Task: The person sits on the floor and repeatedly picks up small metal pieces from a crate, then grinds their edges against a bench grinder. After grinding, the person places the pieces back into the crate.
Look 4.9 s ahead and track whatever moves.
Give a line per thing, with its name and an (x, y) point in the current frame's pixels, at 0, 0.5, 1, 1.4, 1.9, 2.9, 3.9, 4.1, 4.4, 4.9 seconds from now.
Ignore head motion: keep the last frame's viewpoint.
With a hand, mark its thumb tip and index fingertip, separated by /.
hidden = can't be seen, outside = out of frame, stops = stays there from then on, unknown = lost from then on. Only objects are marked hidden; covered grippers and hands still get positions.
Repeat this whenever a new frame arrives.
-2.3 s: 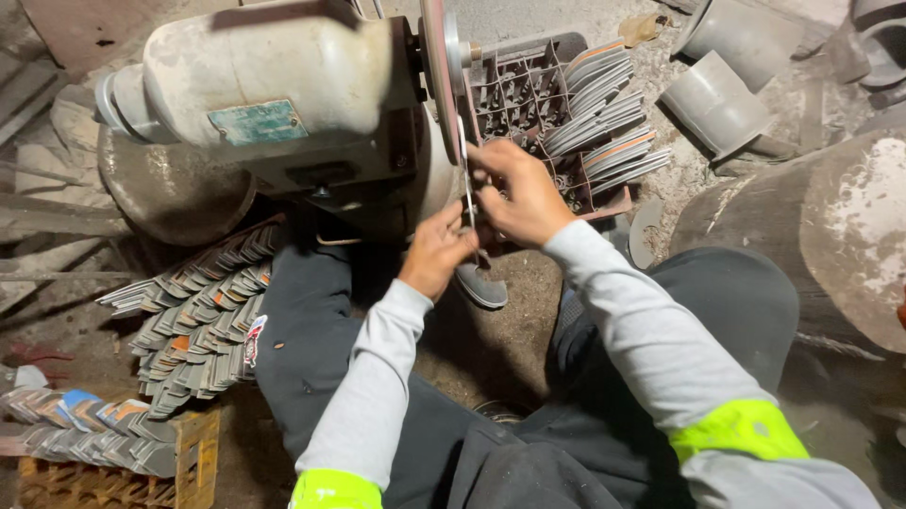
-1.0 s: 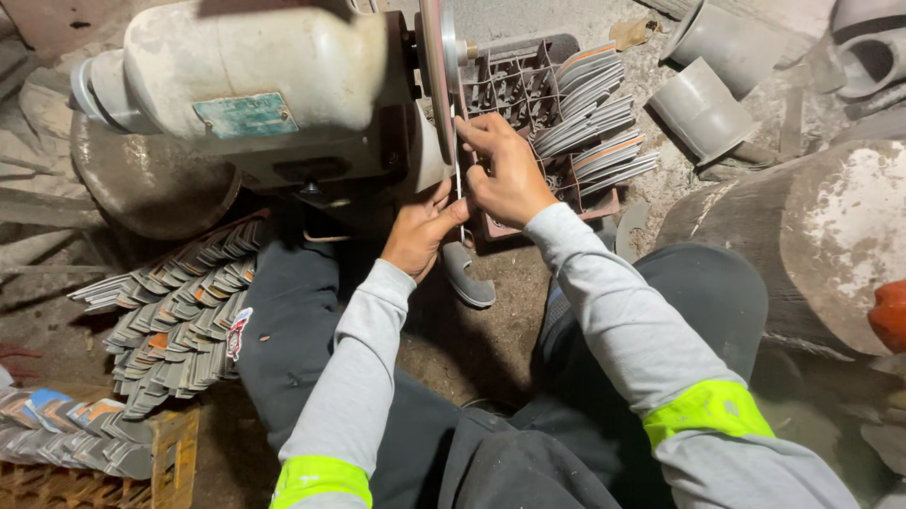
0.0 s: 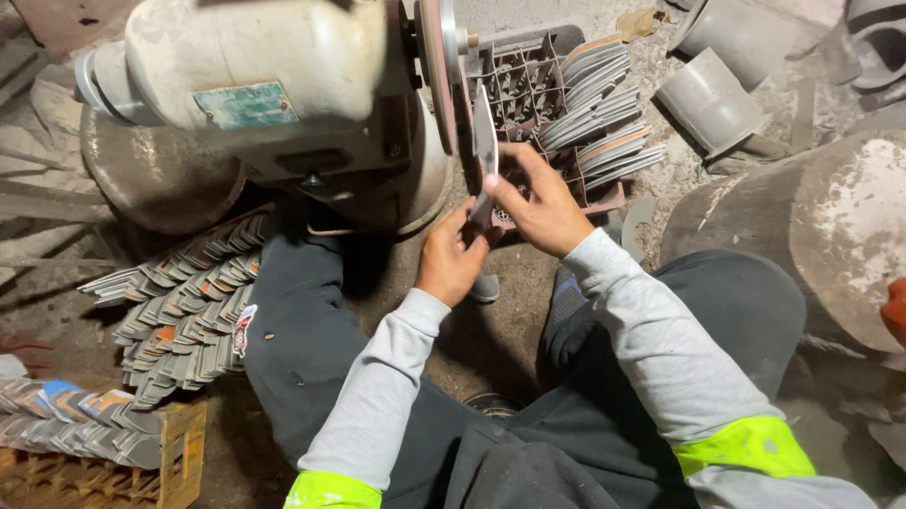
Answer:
curved gray metal piece: (486, 153) (456, 145) (500, 259) (495, 325) stops
curved gray metal piece: (484, 290) (484, 290) (484, 290) (484, 290) (457, 248) (475, 137) (472, 135) (476, 167) (499, 225) (501, 210)
left hand: (486, 237)/(477, 199) (468, 200)/(470, 182) (469, 294)/(450, 246) (455, 272)/(439, 237) (449, 265)/(429, 226) (480, 197)/(479, 181) (474, 179)/(477, 179) (478, 220)/(485, 207) (515, 282)/(502, 265) (504, 267)/(472, 206)
right hand: (495, 185)/(494, 159) (476, 150)/(453, 107) (501, 248)/(498, 227) (487, 301)/(487, 284) (488, 254)/(478, 235) (494, 152)/(468, 102) (486, 136)/(464, 92) (488, 168)/(465, 117) (518, 271)/(500, 231) (523, 185)/(510, 161)

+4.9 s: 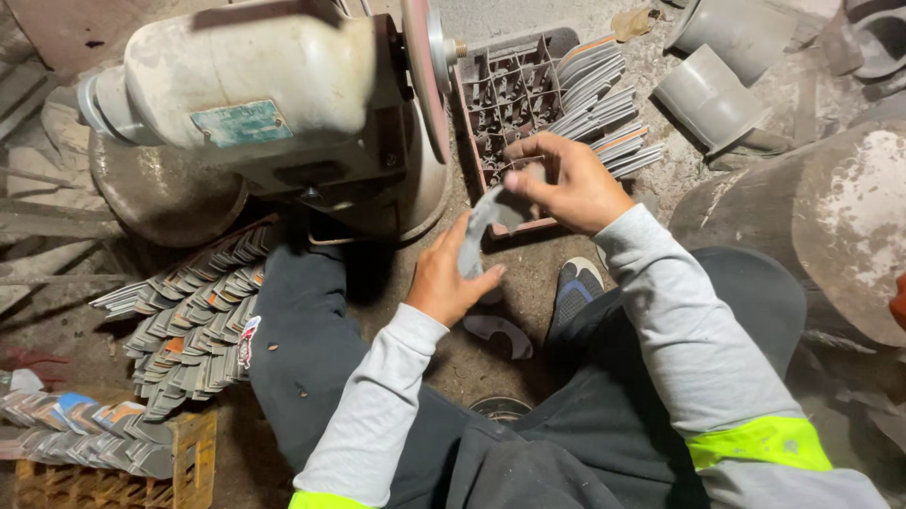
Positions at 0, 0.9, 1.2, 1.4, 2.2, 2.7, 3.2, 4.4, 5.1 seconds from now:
curved gray metal piece: (488, 212) (464, 224) (469, 207) (462, 177) (503, 204) (459, 147) (493, 218) (494, 199) (460, 157)
left hand: (500, 269)/(468, 208) (490, 267)/(451, 224) (494, 260)/(445, 212) (486, 226)/(482, 199) (488, 260)/(481, 231) (472, 204)/(462, 176) (468, 278)/(464, 233) (474, 268)/(460, 222) (473, 216)/(474, 198)
right hand: (516, 187)/(505, 163) (514, 225)/(480, 196) (508, 211)/(486, 183) (491, 183)/(470, 142) (510, 195)/(505, 192) (486, 142)/(457, 100) (527, 213)/(497, 195) (519, 213)/(491, 182) (484, 177)/(461, 128)

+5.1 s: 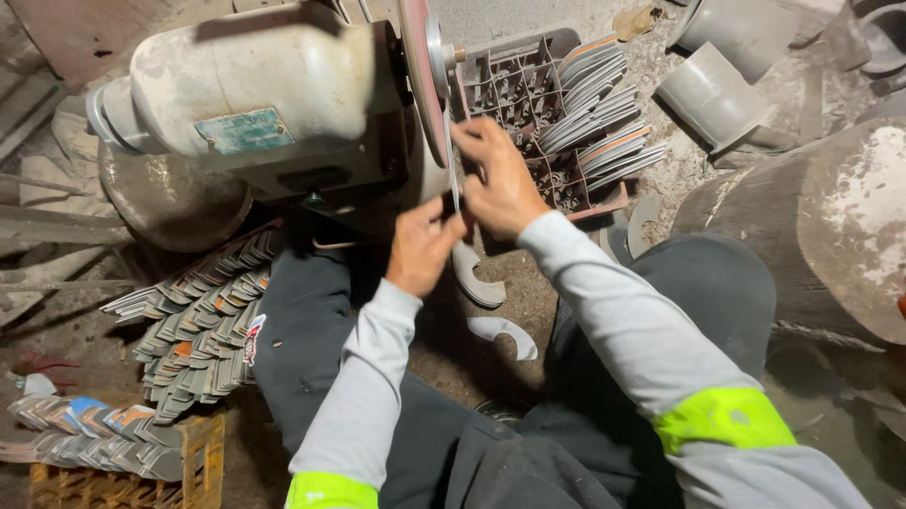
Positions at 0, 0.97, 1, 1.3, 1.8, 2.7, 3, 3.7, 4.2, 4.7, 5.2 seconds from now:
curved gray metal piece: (452, 163) (460, 189) (457, 175) (450, 162) (460, 202) (476, 246) (489, 270) (512, 333) stops
curved gray metal piece: (473, 283) (473, 283) (473, 283) (473, 283) (473, 283) (473, 283) (473, 283) (473, 283) (434, 283) (405, 386) (453, 150)
left hand: (467, 222)/(469, 203) (491, 234)/(474, 194) (489, 228)/(474, 189) (476, 210)/(465, 174) (470, 257)/(431, 208) (445, 292)/(449, 227) (434, 281)/(410, 232) (446, 278)/(427, 233) (449, 289)/(434, 245) (484, 293)/(502, 280) (472, 213)/(472, 192)
right hand: (477, 182)/(453, 133) (479, 174)/(462, 135) (480, 170)/(458, 130) (472, 159)/(447, 117) (514, 214)/(482, 188) (499, 238)/(490, 233) (524, 279)/(515, 259) (491, 303)/(490, 278) (493, 284)/(487, 263) (504, 220)/(492, 210) (479, 169)/(462, 123)

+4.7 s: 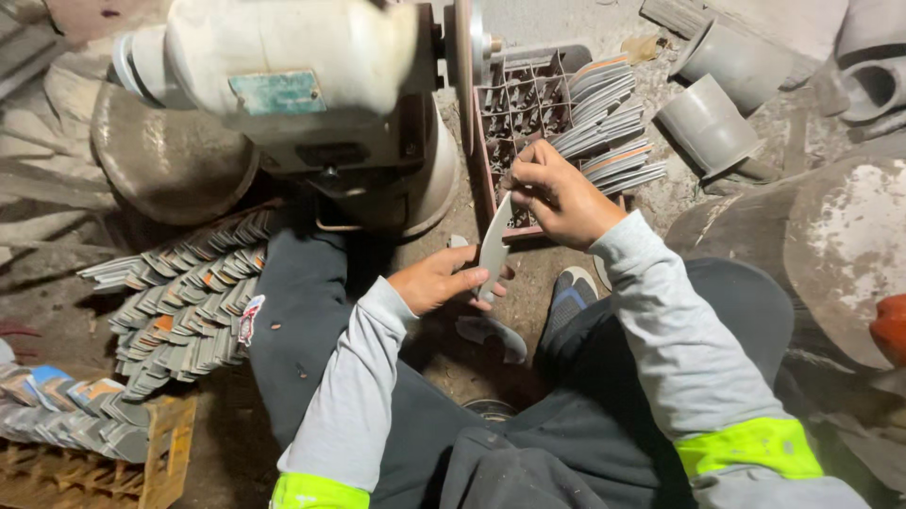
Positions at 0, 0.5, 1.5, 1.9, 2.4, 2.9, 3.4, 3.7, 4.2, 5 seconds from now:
curved gray metal piece: (494, 246) (493, 118) (494, 124) (490, 129) (518, 164) (503, 110) (523, 197) (547, 210) (512, 127) (501, 182)
left hand: (483, 270)/(500, 261) (480, 191)/(480, 174) (488, 196)/(491, 177) (480, 195)/(488, 189) (488, 243)/(476, 204) (489, 164)/(493, 166) (533, 279)/(522, 262) (525, 277)/(501, 216) (509, 198)/(498, 164) (499, 263)/(457, 194)
right hand: (512, 199)/(503, 187) (492, 148)/(481, 102) (505, 157)/(485, 105) (497, 155)/(478, 104) (519, 171)/(501, 158) (502, 129)/(485, 84) (527, 259)/(498, 214) (548, 209)/(534, 182) (509, 154)/(490, 104) (533, 195)/(505, 174)

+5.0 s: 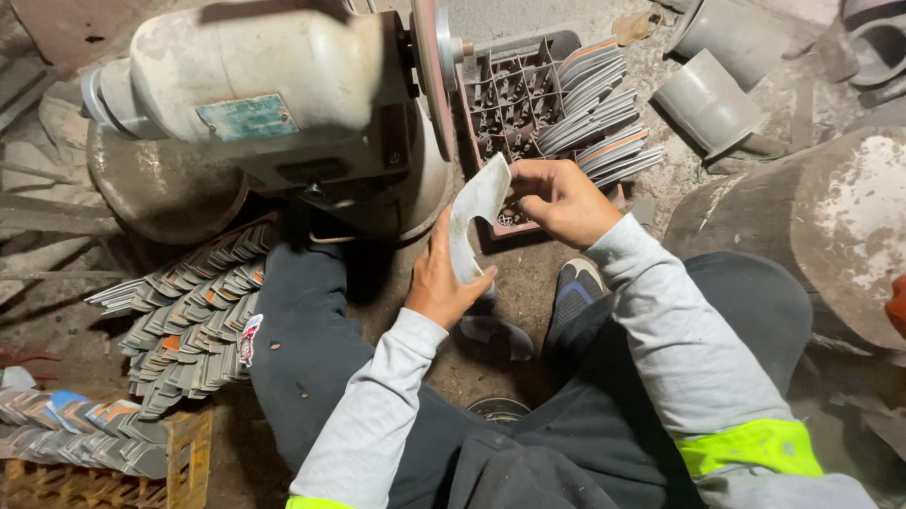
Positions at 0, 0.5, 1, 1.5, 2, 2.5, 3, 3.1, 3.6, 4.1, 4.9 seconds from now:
curved gray metal piece: hidden hidden hidden hidden hidden hidden hidden hidden hidden (481, 291) (446, 268)
curved gray metal piece: (501, 331) (501, 331) (501, 331) (501, 331) (501, 331) (501, 331) (501, 331) (501, 331) (483, 309) (466, 287) (420, 278)
curved gray metal piece: (473, 206) (465, 177) (459, 210) (473, 212) (471, 232) (473, 236) (492, 239) (507, 298) (494, 292) (481, 286) (453, 260)
left hand: (494, 274)/(446, 207) (491, 228)/(482, 183) (458, 270)/(425, 200) (467, 278)/(446, 199) (443, 234)/(455, 252) (449, 245)/(451, 251) (513, 301)/(507, 275) (491, 288)/(484, 262) (482, 270)/(471, 238) (454, 252)/(417, 222) (435, 240)/(441, 217)
right hand: (522, 206)/(492, 185) (490, 171)/(463, 129) (523, 225)/(489, 205) (506, 208)/(505, 193) (495, 243)/(507, 245) (495, 228)/(494, 226) (506, 265)/(504, 247) (510, 304)/(505, 290) (511, 334)/(519, 302) (487, 306)/(485, 284) (478, 295)/(459, 258)

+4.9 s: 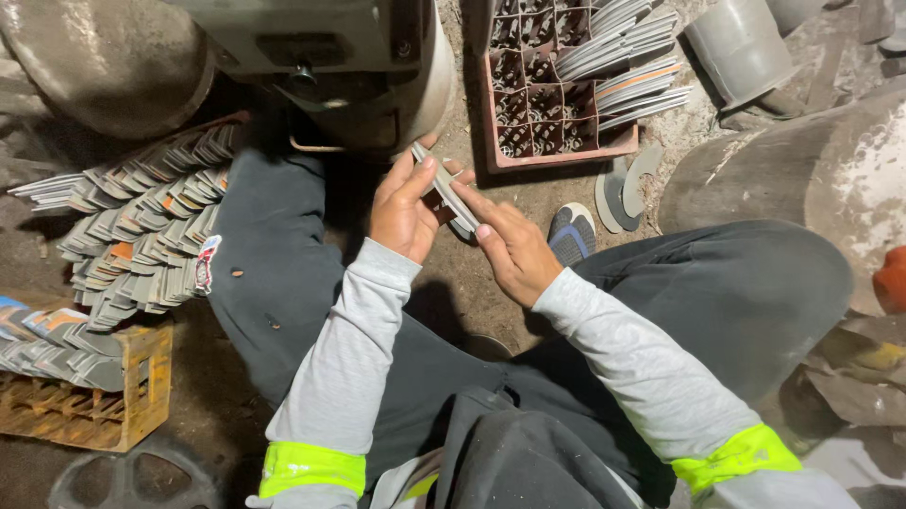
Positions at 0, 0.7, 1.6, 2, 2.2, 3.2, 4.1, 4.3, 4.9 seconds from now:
curved gray metal piece: (442, 195) (654, 115) hidden hidden hidden hidden hidden hidden hidden
curved gray metal piece: (446, 191) (658, 107) hidden hidden hidden hidden hidden hidden hidden
curved gray metal piece: (450, 187) (654, 109) hidden hidden hidden hidden hidden hidden hidden
curved pale gray metal piece: (479, 211) (479, 211) (479, 211) (429, 159) (403, 145) hidden hidden outside hidden
left hand: (429, 162)/(437, 136) (489, 186)/(458, 137) (438, 167)/(421, 142) (440, 165)/(422, 137) (450, 183)/(428, 149) (499, 126)/(495, 87) (510, 128)/(496, 99) (502, 103)/(493, 83) (494, 207)/(496, 151)
right hand: (480, 228)/(461, 183) (658, 107)/(675, 102) (479, 194)/(486, 189) (467, 224)/(468, 210) (460, 207)/(471, 175) (526, 68)/outside (536, 54)/(512, 0) (522, 39)/outside (556, 130)/(526, 111)

